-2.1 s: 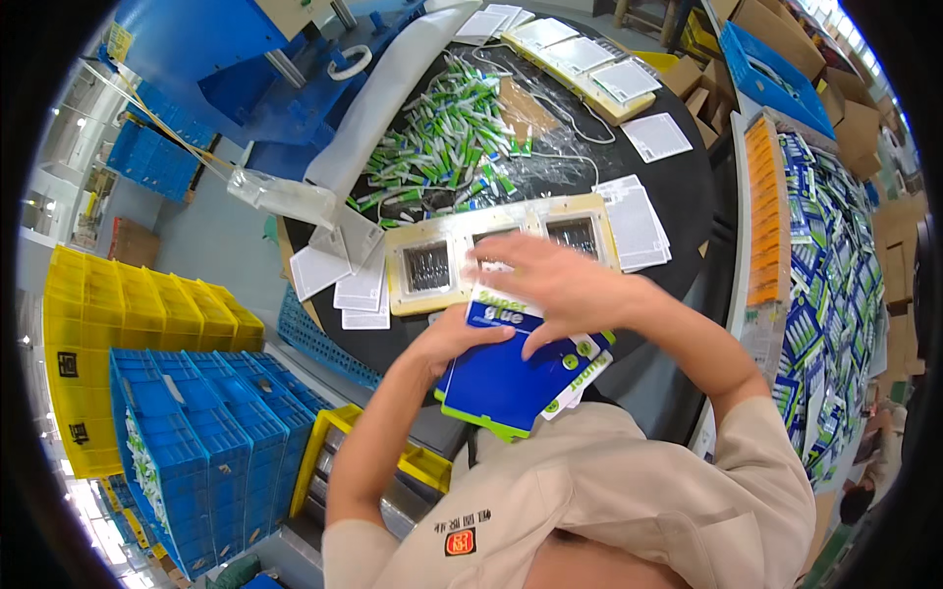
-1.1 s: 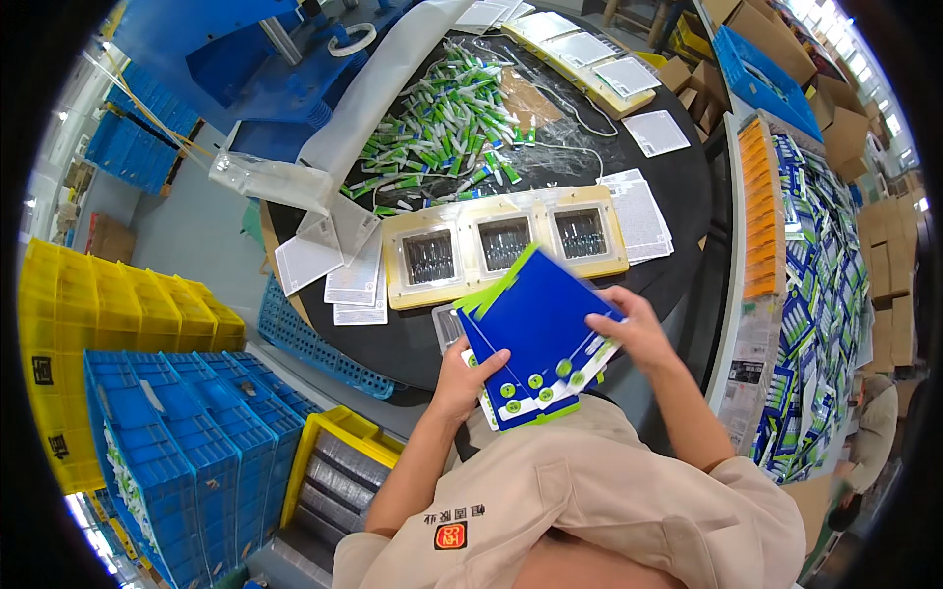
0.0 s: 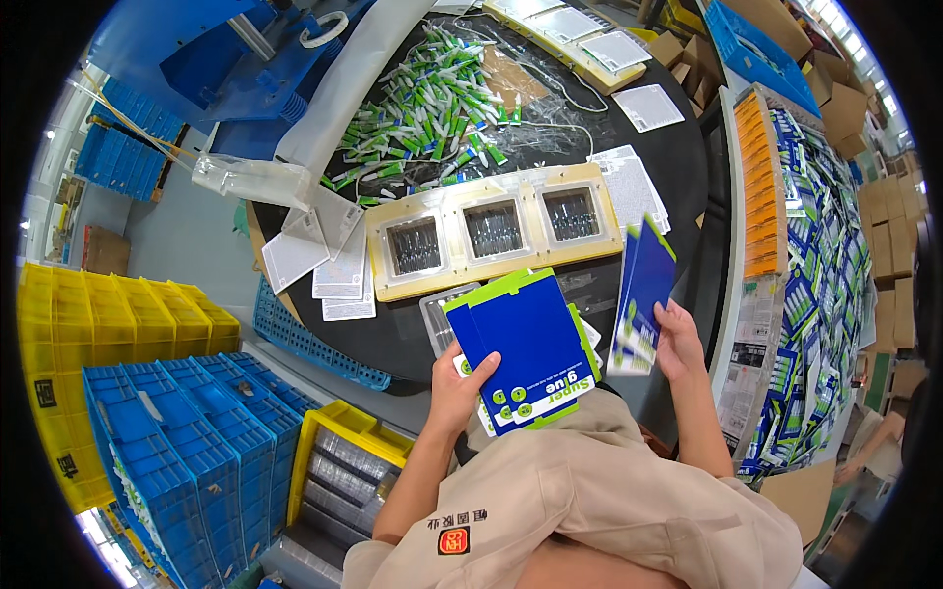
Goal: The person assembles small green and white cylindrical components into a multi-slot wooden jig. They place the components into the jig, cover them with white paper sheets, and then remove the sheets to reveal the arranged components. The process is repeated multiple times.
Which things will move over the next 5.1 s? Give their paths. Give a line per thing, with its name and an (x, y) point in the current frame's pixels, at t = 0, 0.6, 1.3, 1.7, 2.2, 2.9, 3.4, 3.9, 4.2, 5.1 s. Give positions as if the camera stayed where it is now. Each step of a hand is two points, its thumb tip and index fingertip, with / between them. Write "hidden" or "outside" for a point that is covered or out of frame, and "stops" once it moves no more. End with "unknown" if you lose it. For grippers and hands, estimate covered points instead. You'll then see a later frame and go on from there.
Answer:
stack of blue and white glue cards: (523, 353) (538, 355) (547, 365) (538, 342) (515, 347) (551, 358) (536, 377) (509, 392) (491, 400) (510, 366)
small batch of blue and white glue cards: (642, 294) (558, 355) (555, 378) (566, 391) (600, 378) (543, 408) (594, 422) (638, 179) (625, 191) (635, 199)
left hand: (499, 354)/(491, 336) (492, 359)/(500, 341) (489, 372)/(499, 351) (487, 362)/(496, 349) (468, 360)/(471, 346) (559, 314)/(564, 327) (537, 337)/(537, 331) (476, 357)/(483, 351) (451, 375)/(458, 364) (471, 353)/(473, 328)
right hand: (649, 300)/(640, 289) (579, 366)/(582, 308) (581, 386)/(594, 338) (588, 410)/(589, 382) (604, 403)/(604, 375) (577, 377)/(526, 358) (637, 421)/(626, 397) (650, 178)/(653, 171) (617, 203)/(630, 181) (541, 387)/(542, 325)

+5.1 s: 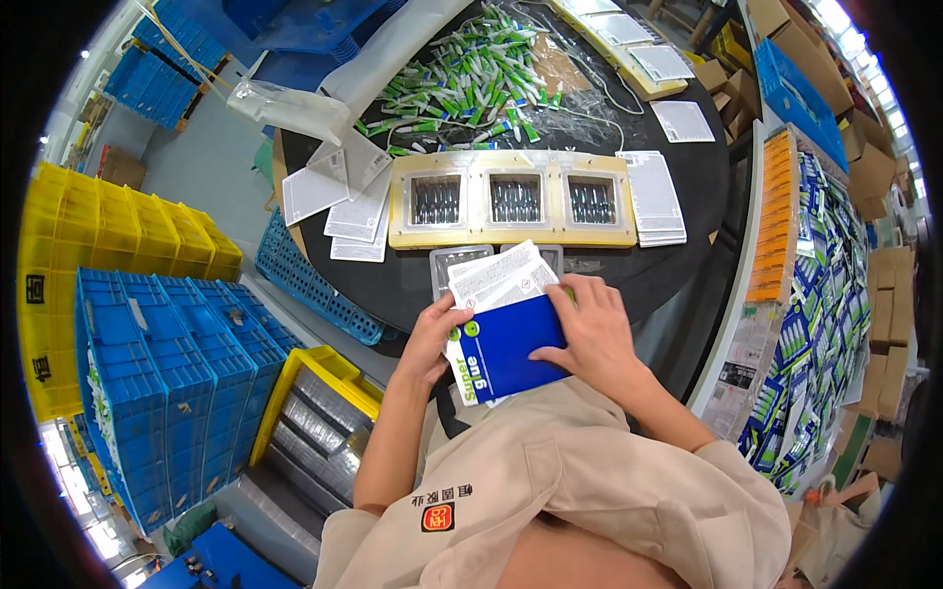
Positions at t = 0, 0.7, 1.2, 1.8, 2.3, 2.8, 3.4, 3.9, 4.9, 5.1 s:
stack of blue and white glue cards: (508, 331) (487, 311) (486, 266) (502, 288) (499, 299) (523, 316) (588, 322) (630, 278) (652, 191) (652, 191)
left hand: (472, 312)/(477, 290) (452, 312)/(446, 292) (455, 281)/(436, 254) (441, 282)/(456, 268) (469, 271)/(478, 261) (524, 316)/(520, 290) (560, 287)/(549, 267) (527, 232)/(538, 228) (387, 201)/(388, 188) (395, 167)/(403, 156)
right hand: (535, 356)/(548, 294) (698, 265)/(709, 257) (519, 345)/(503, 327) (718, 235)/(713, 229) (538, 390)/(517, 355) (588, 320)/(605, 293) (624, 314)/(617, 303) (652, 285)/(651, 271) (554, 164)/(549, 157) (447, 139)/(446, 134)

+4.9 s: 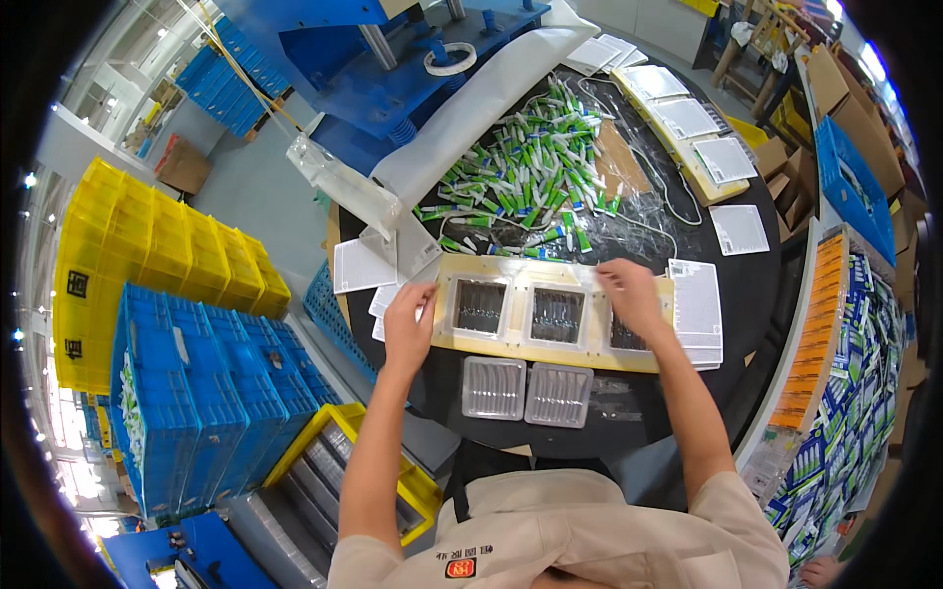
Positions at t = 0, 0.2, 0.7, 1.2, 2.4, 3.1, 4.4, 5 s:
green and white glue tube: hidden (460, 248) (448, 261) (459, 291) stops
green and white glue tube: hidden (488, 244) (469, 235) (461, 284) (466, 292) stops
green and white glue tube: hidden hidden hidden hidden (523, 256) (484, 262) (475, 289) (479, 291)
green and white glue tube: hidden hidden hidden hidden (570, 310) (535, 306) (485, 296) (483, 298)
left hand: (432, 299)/(434, 286) (445, 257)/(454, 247) (443, 273)/(451, 259) (457, 325)/(470, 305) (529, 269)/(524, 263) (481, 288)/(490, 276) (476, 332)/(483, 321) (483, 342)/(486, 311)
right hand: (601, 279)/(598, 271) (499, 237)/(499, 231) (498, 259)/(499, 249) (487, 334)/(478, 315) (590, 319)/(588, 315) (548, 328)/(549, 316) (490, 335)/(490, 313) (502, 324)/(498, 306)

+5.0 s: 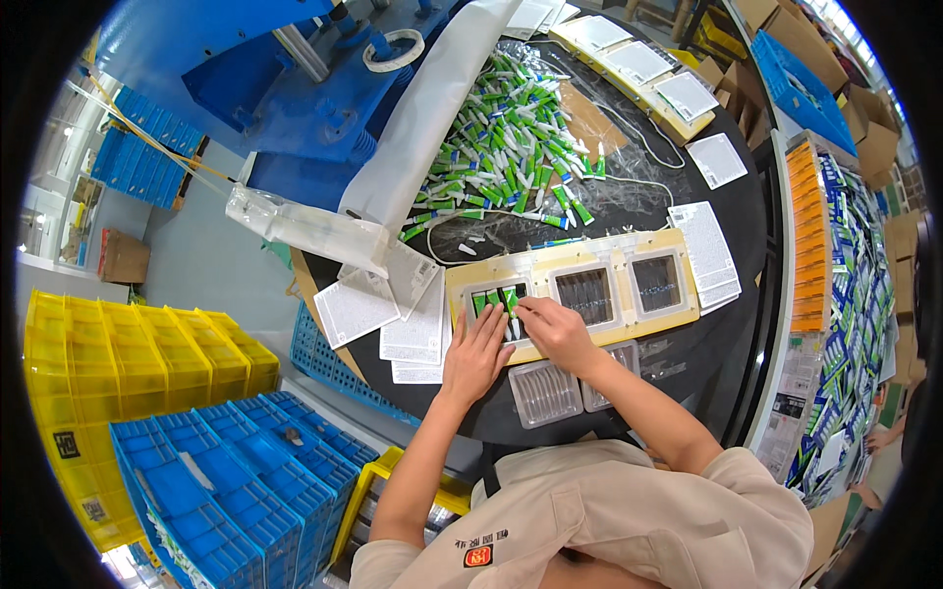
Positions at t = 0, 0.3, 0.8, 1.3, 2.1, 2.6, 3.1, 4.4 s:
green and white glue tube: hidden hidden hidden (557, 270) (524, 298) (522, 310) stops
green and white glue tube: hidden hidden hidden hidden hidden (514, 199) (571, 283) (576, 290)
green and white glue tube: hidden hidden hidden hidden hidden (553, 197) (589, 291) (589, 287)
left hand: (512, 348)/(505, 315) (500, 346)/(498, 316) (511, 356)/(504, 316) (523, 357)/(520, 319) (515, 353)/(513, 316) (519, 205)/(506, 200) (547, 291)/(559, 270) (574, 343)/(574, 309)
right hand: (529, 325)/(520, 308) (508, 333)/(504, 307) (532, 262)/(535, 254) (555, 273)/(554, 259) (523, 327)/(523, 302) (550, 215)/(563, 206) (583, 312)/(585, 297) (594, 311)/(584, 293)

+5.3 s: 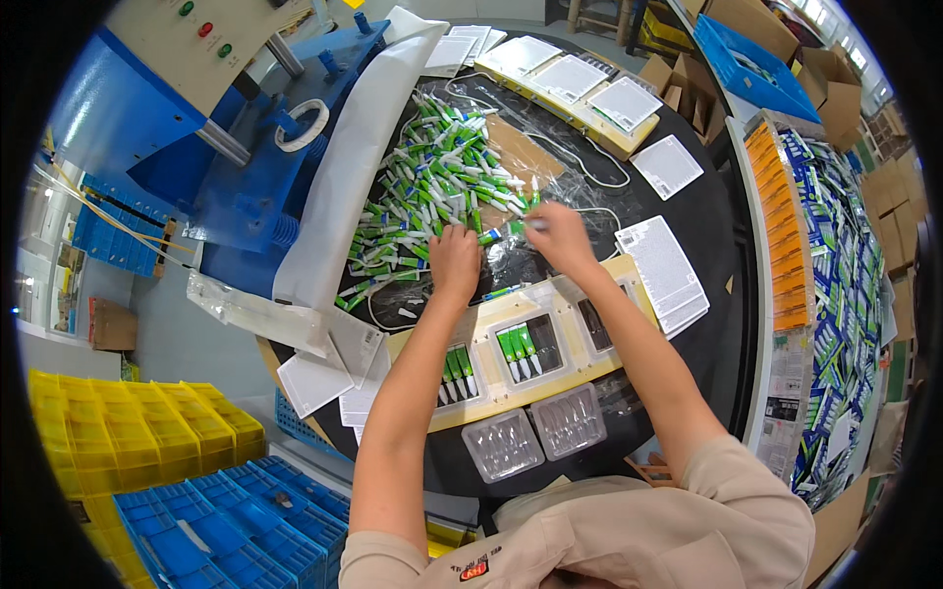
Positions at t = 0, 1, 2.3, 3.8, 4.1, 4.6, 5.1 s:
green and white glue tube: (483, 239) (536, 333) (542, 340) stops
green and white glue tube: (523, 225) (547, 330) (552, 336) stops
green and white glue tube: hidden hidden (481, 211) (592, 317) stops
green and white glue tube: hidden hidden (569, 206) (598, 316) stops
green and white glue tube: hidden hidden hidden (474, 214) (477, 230) (621, 307) (609, 306)
green and white glue tube: hidden hidden hidden (554, 194) (533, 193) (624, 308) (617, 303)
left hand: (481, 249)/(473, 241) (523, 371)/(533, 349) (488, 221)/(476, 217) (472, 214)/(457, 218) (472, 219)/(466, 220) (606, 349)/(619, 332) (599, 360)/(601, 333)
right hand: (524, 235)/(529, 227) (552, 351)/(546, 332) (567, 223)/(568, 217) (537, 201)/(552, 214) (524, 202)/(534, 206) (624, 328)/(629, 318) (618, 310)/(619, 305)

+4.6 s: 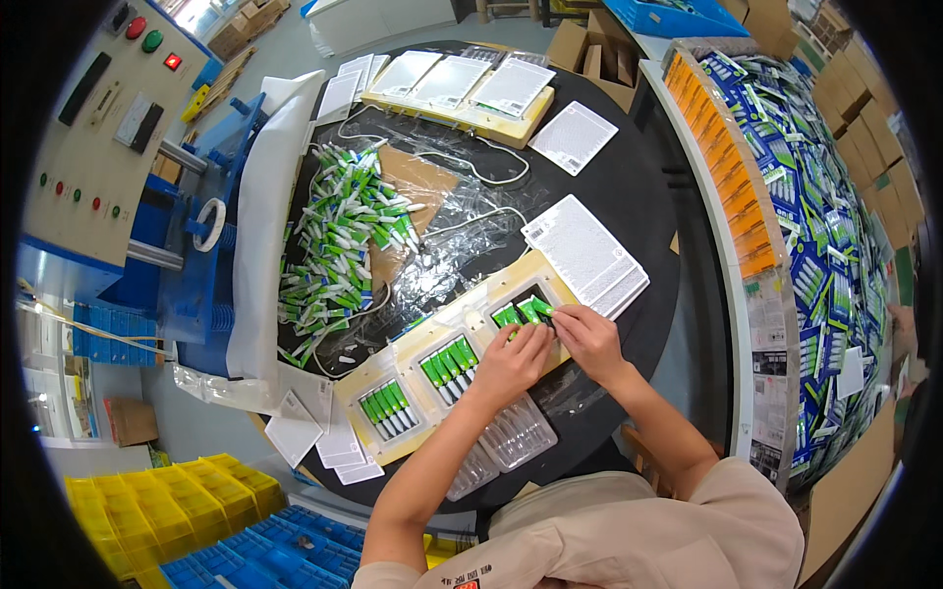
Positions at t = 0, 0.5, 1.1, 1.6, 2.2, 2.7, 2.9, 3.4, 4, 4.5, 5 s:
white-backed glue card: hidden hidden hidden hidden hidden hidden hidden (587, 251) (588, 247) (465, 373) (470, 363)
white-backed glue card: (292, 434) (292, 434) (292, 434) (292, 434) (292, 434) (292, 434) (292, 434) (292, 434) (293, 425) (297, 414) (298, 418)
green and white glue tube: hidden hidden (434, 223) (555, 307) (541, 308) stops
left hand: (539, 352)/(548, 332) (539, 362)/(533, 336) (531, 360)/(519, 323) (516, 370)/(506, 333) (524, 365)/(514, 327) (538, 357)/(524, 311) (524, 376)/(508, 330) (520, 371)/(507, 328) (333, 446)/(292, 425) (309, 443)/(298, 415) (315, 433)/(299, 418)
right hand: (556, 325)/(557, 314) (541, 309)/(541, 304) (437, 231)/(448, 226) (570, 321)/(560, 306) (554, 321)/(549, 299) (565, 287)/(564, 254) (549, 330)/(537, 300) (552, 329)/(537, 298) (610, 276)/(594, 257) (507, 402)/(485, 383) (499, 401)/(483, 376)

